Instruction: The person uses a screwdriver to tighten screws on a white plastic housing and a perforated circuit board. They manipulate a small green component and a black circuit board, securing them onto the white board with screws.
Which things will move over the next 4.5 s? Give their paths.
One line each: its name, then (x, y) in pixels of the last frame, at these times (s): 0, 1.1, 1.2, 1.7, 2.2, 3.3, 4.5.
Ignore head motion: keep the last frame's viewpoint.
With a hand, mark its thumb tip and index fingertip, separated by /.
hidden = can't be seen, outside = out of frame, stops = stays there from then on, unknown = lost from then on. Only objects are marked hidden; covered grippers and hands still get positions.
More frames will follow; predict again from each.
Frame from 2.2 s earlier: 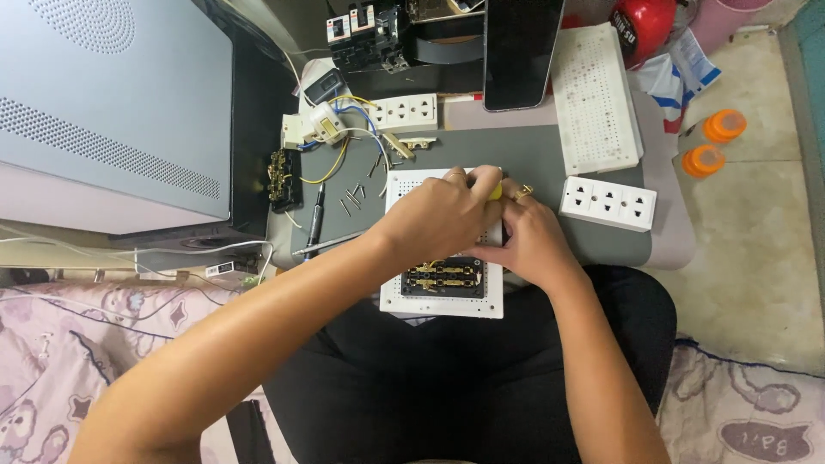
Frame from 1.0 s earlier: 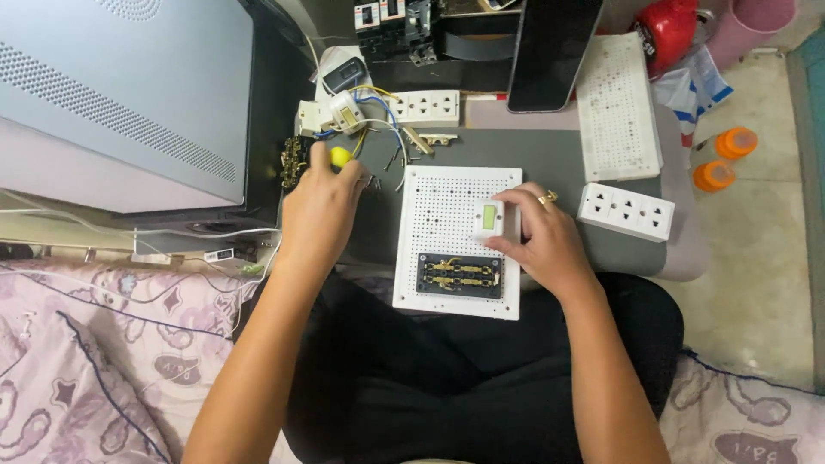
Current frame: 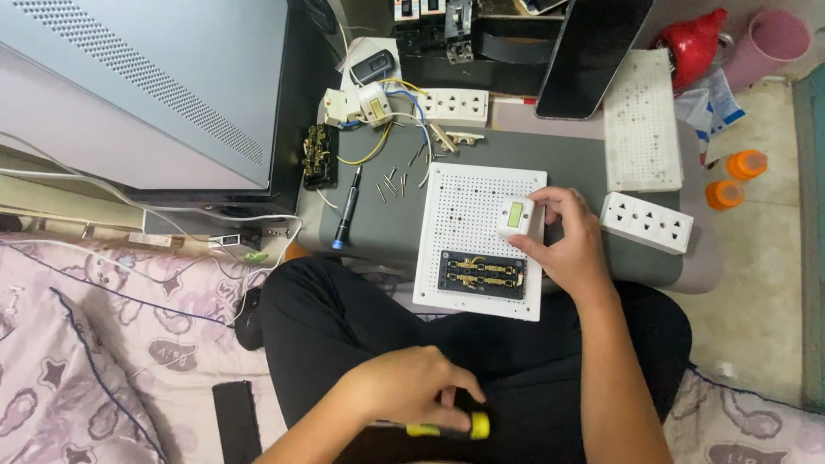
yellow and black screwdriver: (438, 427) (423, 441) (423, 441) (423, 441) (423, 441) (423, 441) (453, 414)
white switch with green button and wires: (516, 215) (511, 151) (467, 107) outside (354, 13) (418, 95) (414, 102)
left hand: (467, 434)/(478, 406) (512, 185)/(498, 128) (468, 143)/(435, 97) (356, 9)/outside (333, 44)/outside (416, 128)/(420, 87) (440, 442)/(476, 396)
right hand: (511, 239)/(535, 199) (507, 241)/(522, 197) (510, 232)/(516, 201) (512, 232)/(517, 205) (512, 231)/(517, 205) (514, 228)/(517, 208) (478, 286)/(490, 245)

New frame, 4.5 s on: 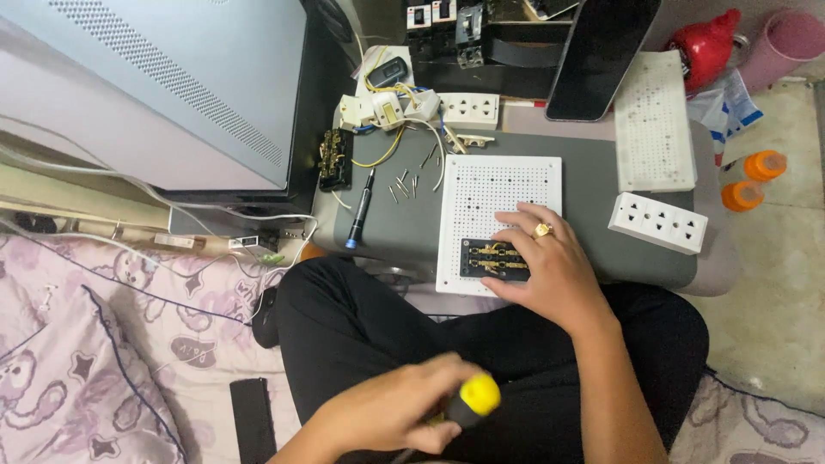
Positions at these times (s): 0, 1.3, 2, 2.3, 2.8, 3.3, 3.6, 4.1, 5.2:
yellow and black screwdriver: (462, 407) (458, 195) (469, 188) (449, 193) (464, 186) (451, 197) (460, 196) (437, 213) (321, 331)
left hand: (448, 434)/(484, 389) (455, 218)/(456, 167) (462, 209)/(469, 155) (488, 210)/(436, 170) (465, 212)/(460, 171) (484, 215)/(457, 175) (489, 213)/(476, 165) (484, 216)/(459, 167) (267, 321)/(252, 298)
right hand: (487, 283)/(498, 242) (478, 282)/(469, 241) (476, 283)/(473, 244) (478, 285)/(474, 241) (477, 283)/(471, 244) (478, 283)/(478, 240) (477, 281)/(482, 236) (476, 283)/(480, 240) (501, 253)/(488, 254)

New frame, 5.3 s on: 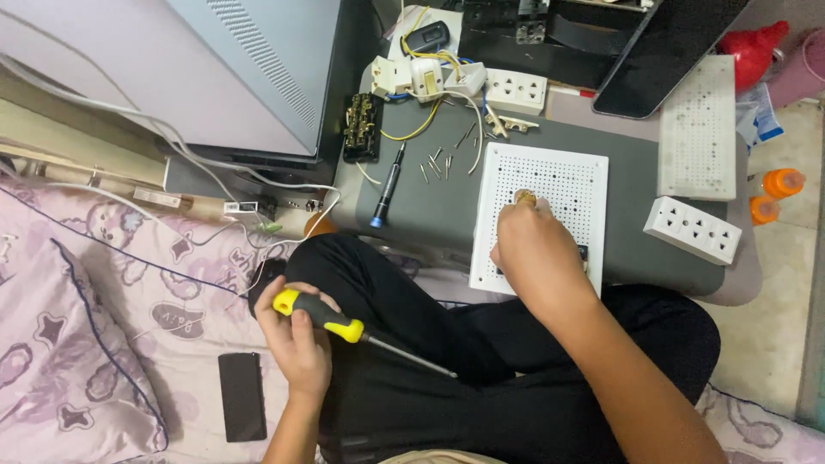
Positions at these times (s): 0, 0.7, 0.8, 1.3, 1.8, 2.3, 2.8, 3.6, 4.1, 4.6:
yellow and black screwdriver: (344, 327) (346, 323) (347, 323) (350, 323) (350, 324) (372, 273) (524, 201) (501, 220) (496, 203) (522, 198)
left hand: (299, 310)/(287, 282) (303, 297)/(291, 265) (305, 297)/(293, 265) (308, 297)/(296, 265) (307, 296)/(297, 266) (363, 292)/(312, 251) (542, 228)/(534, 172) (503, 242)/(487, 202) (532, 206)/(486, 164) (547, 214)/(535, 165)
right hand: (524, 247)/(521, 247) (515, 239)/(525, 220) (516, 239)/(521, 220) (510, 242)/(519, 232) (510, 240)/(517, 231) (507, 249)/(516, 241) (520, 236)/(519, 240) (519, 255)/(520, 241) (515, 255)/(509, 240) (514, 255)/(509, 238)

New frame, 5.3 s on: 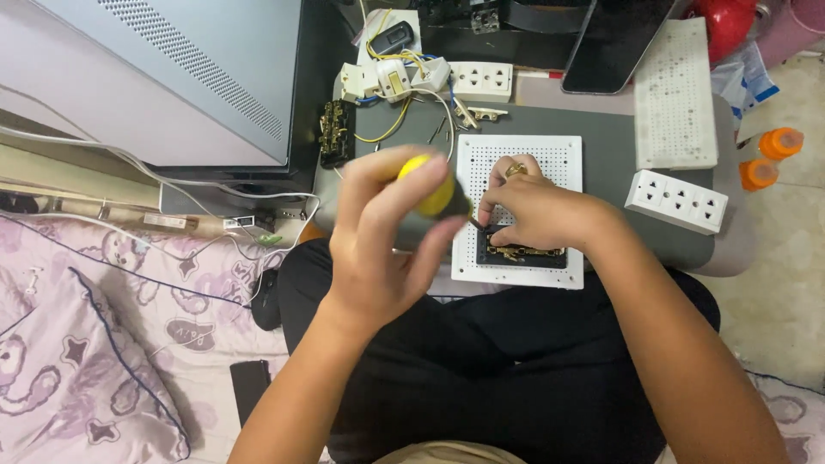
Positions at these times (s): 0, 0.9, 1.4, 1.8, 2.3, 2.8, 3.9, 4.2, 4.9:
yellow and black screwdriver: (440, 193) (454, 217) (463, 204) (450, 207) (440, 224) (429, 217) (325, 310) stops
left hand: (455, 211)/(434, 168) (478, 236)/(430, 205) (460, 234)/(435, 198) (460, 237)/(432, 209) (470, 249)/(420, 218) (446, 231)/(402, 207) (288, 295)/(261, 266) (290, 294)/(264, 264) (293, 294)/(269, 264)
right hand: (493, 245)/(486, 229) (493, 244)/(487, 227) (490, 243)/(490, 216) (493, 245)/(487, 228) (493, 244)/(484, 228) (486, 242)/(487, 228) (483, 203)/(484, 208) (486, 192)/(481, 192) (493, 164)/(485, 142)

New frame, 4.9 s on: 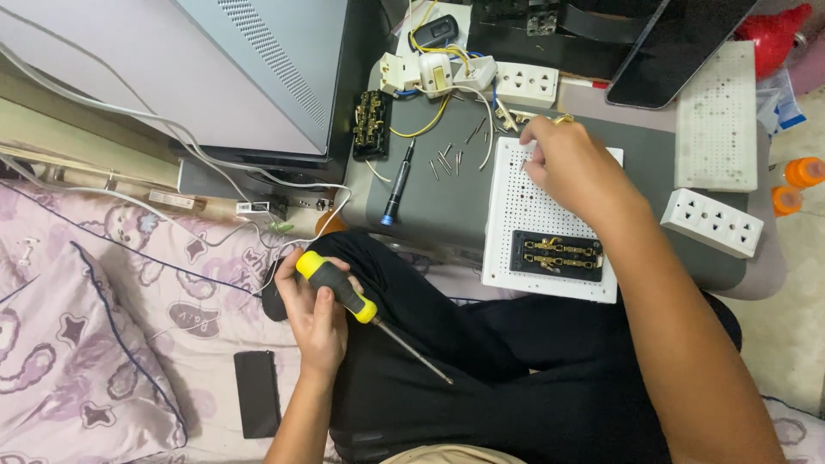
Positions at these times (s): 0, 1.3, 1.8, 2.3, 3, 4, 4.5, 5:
yellow and black screwdriver: (358, 307) (361, 306) (600, 236) (706, 201) (790, 200) (764, 189) (809, 203) (792, 197)
left hand: (324, 286)/(298, 253) (328, 289)/(304, 255) (584, 252)/(566, 207) (682, 217)/(717, 170) (751, 213)/(806, 163) (741, 220)/(774, 163) (771, 230)/outside (755, 224)/outside
right hand: (537, 168)/(530, 145) (511, 147)/(509, 143) (583, 279)/(605, 225) (578, 275)/(628, 226) (577, 276)/(619, 233) (574, 277)/(615, 228) (568, 277)/(606, 236) (570, 276)/(609, 235)

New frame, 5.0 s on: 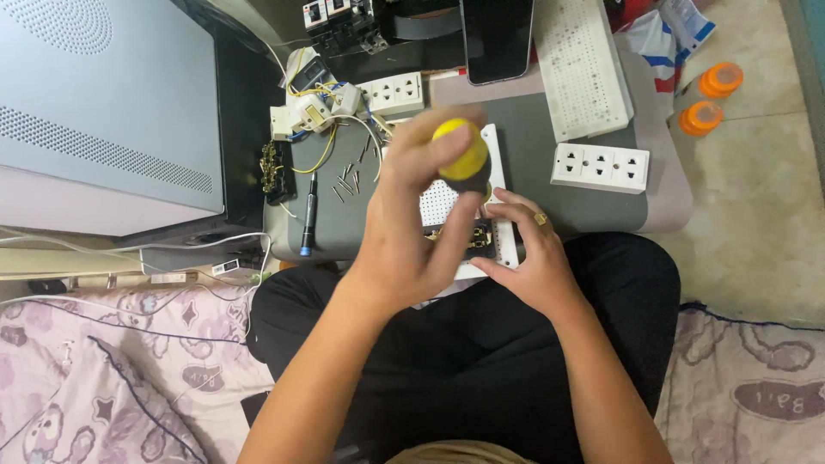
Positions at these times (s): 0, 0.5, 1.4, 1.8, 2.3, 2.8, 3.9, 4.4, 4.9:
yellow and black screwdriver: (465, 161) (470, 168) (475, 176) (481, 175) (487, 176) (488, 176) (484, 172) (489, 167) (500, 167)
left hand: (466, 190)/(463, 138) (491, 181)/(472, 144) (511, 186)/(486, 149) (500, 195)/(498, 148) (487, 204)/(500, 153) (487, 200)/(507, 156) (488, 200)/(500, 143) (486, 194)/(500, 138) (491, 191)/(512, 148)

